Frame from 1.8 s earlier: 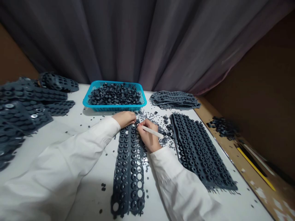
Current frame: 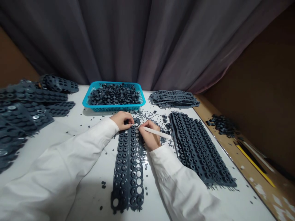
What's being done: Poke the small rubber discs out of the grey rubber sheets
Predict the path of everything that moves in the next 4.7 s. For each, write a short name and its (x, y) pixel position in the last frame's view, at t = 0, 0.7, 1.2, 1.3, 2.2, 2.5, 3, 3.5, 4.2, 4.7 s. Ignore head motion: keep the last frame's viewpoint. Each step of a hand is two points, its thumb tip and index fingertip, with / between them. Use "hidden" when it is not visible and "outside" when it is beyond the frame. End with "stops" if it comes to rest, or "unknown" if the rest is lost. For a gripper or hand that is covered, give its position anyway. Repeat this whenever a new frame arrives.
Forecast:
white poking tool: (157, 133) (155, 135) (155, 137) (156, 138) (155, 137) (155, 137) (161, 139) (156, 143) (163, 138) (176, 148)
few small dark rubber discs: hidden hidden hidden hidden hidden hidden (130, 115) (133, 123) hidden hidden
left hand: (131, 125)/(133, 125) (134, 127)/(134, 130) (133, 128)/(136, 128) (133, 128)/(137, 127) (135, 126)/(135, 130) (133, 116)/(133, 116) (134, 111)/(133, 115) (140, 113)/(139, 122) (127, 89)/(132, 90) (135, 117)/(135, 116)
right hand: (141, 126)/(142, 129) (140, 130)/(142, 133) (141, 130)/(142, 134) (141, 130)/(142, 134) (141, 130)/(141, 134) (140, 130)/(141, 134) (144, 127)/(145, 125) (145, 126)/(149, 126) (156, 125)/(163, 124) (157, 133)/(157, 132)

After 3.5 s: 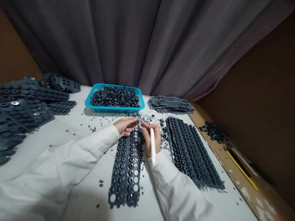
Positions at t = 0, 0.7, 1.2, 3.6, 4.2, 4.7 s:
white poking tool: (153, 145) (160, 141) (171, 150) hidden (206, 143) (169, 191)
left hand: (139, 116)/(138, 124) (129, 93)/(133, 94) (135, 119)/(135, 118) (112, 98)/(109, 93) (118, 113)/(116, 107) (128, 187)/(129, 184)
right hand: (144, 128)/(148, 128) (154, 128)/(160, 127) (154, 135)/(155, 135) unknown

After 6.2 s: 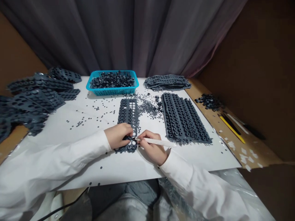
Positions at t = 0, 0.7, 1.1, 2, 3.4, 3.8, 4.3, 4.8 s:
white poking tool: (156, 142) (157, 142) (155, 139) (152, 143) (152, 133) (153, 133) (153, 133) (156, 130)
handful of small dark rubber discs: hidden (114, 117) (126, 131) (113, 116) hidden hidden (115, 114) (121, 121)
left hand: (129, 140)/(130, 138) (117, 114)/(117, 116) (130, 135)/(130, 133) (123, 117)/(123, 118) (129, 122)/(128, 125) (130, 131)/(131, 130) (125, 116)/(123, 117) (124, 119)/(126, 118)
right hand: (141, 139)/(138, 141) (142, 138)/(139, 139) (140, 135)/(138, 136) (140, 137)/(137, 139) (140, 128)/(139, 133) (139, 129)/(138, 132) (140, 129)/(140, 134) (142, 126)/(140, 127)

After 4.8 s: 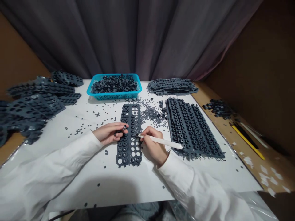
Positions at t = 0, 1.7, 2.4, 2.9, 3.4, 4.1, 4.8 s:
white poking tool: (161, 141) (157, 142) (161, 138) (161, 135) (158, 135) (156, 138) (160, 133)
handful of small dark rubber discs: (122, 130) (121, 123) (120, 117) (128, 78) hidden hidden hidden
left hand: (125, 128)/(128, 126) (129, 122)/(127, 124) (127, 109)/(124, 114) (134, 80)/(132, 76) (135, 128)/(134, 126) (129, 118)/(128, 120) (125, 122)/(127, 117)
right hand: (145, 136)/(142, 137) (143, 136)/(143, 141) (145, 133)/(143, 133) (147, 130)/(146, 128) (145, 132)/(145, 134) (144, 134)/(146, 136) (146, 128)/(146, 128)

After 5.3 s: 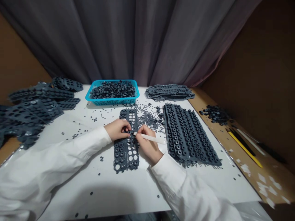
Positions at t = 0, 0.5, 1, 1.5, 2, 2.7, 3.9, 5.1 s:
white poking tool: (150, 138) (148, 141) (155, 137) (145, 144) (177, 153) (207, 107) (137, 111) (146, 138)
small dark rubber disc: hidden hidden hidden (131, 131) (154, 130) hidden hidden hidden
small dark rubber disc: hidden hidden hidden hidden hidden (131, 122) (117, 108) (120, 130)
left hand: (130, 136)/(130, 133) (131, 130)/(130, 131) (122, 122)/(124, 120) (132, 126)/(132, 132) (121, 112)/(128, 105) (130, 116)/(139, 119) (122, 172)/(128, 162) (125, 156)/(124, 152)
right hand: (139, 134)/(140, 136) (138, 136)/(139, 138) (141, 131)/(141, 131) (131, 135)/(140, 134) (155, 133)/(168, 134) (202, 102)/(211, 100) (116, 109)/(131, 103) (120, 135)/(134, 126)

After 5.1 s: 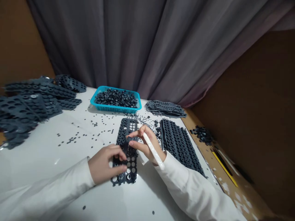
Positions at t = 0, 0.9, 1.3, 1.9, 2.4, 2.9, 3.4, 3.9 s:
white poking tool: (153, 150) (156, 145) (151, 145) (151, 146) (154, 143) (152, 142) (153, 142) (152, 139)
few small dark rubber discs: hidden hidden hidden hidden (117, 128) (120, 124) (123, 121) hidden
left hand: (127, 166)/(125, 162) (123, 172)/(124, 166) (128, 147)/(130, 145) (130, 147)/(128, 151) (118, 125)/(120, 124) (130, 142)/(131, 143) (125, 117)/(125, 119) (130, 140)/(132, 139)
right hand: (129, 144)/(142, 137) (146, 140)/(139, 142) (142, 144)/(138, 147) (141, 145)/(138, 150) (143, 141)/(140, 144) (141, 141)/(138, 144) (143, 140)/(140, 142) (142, 138)/(139, 140)

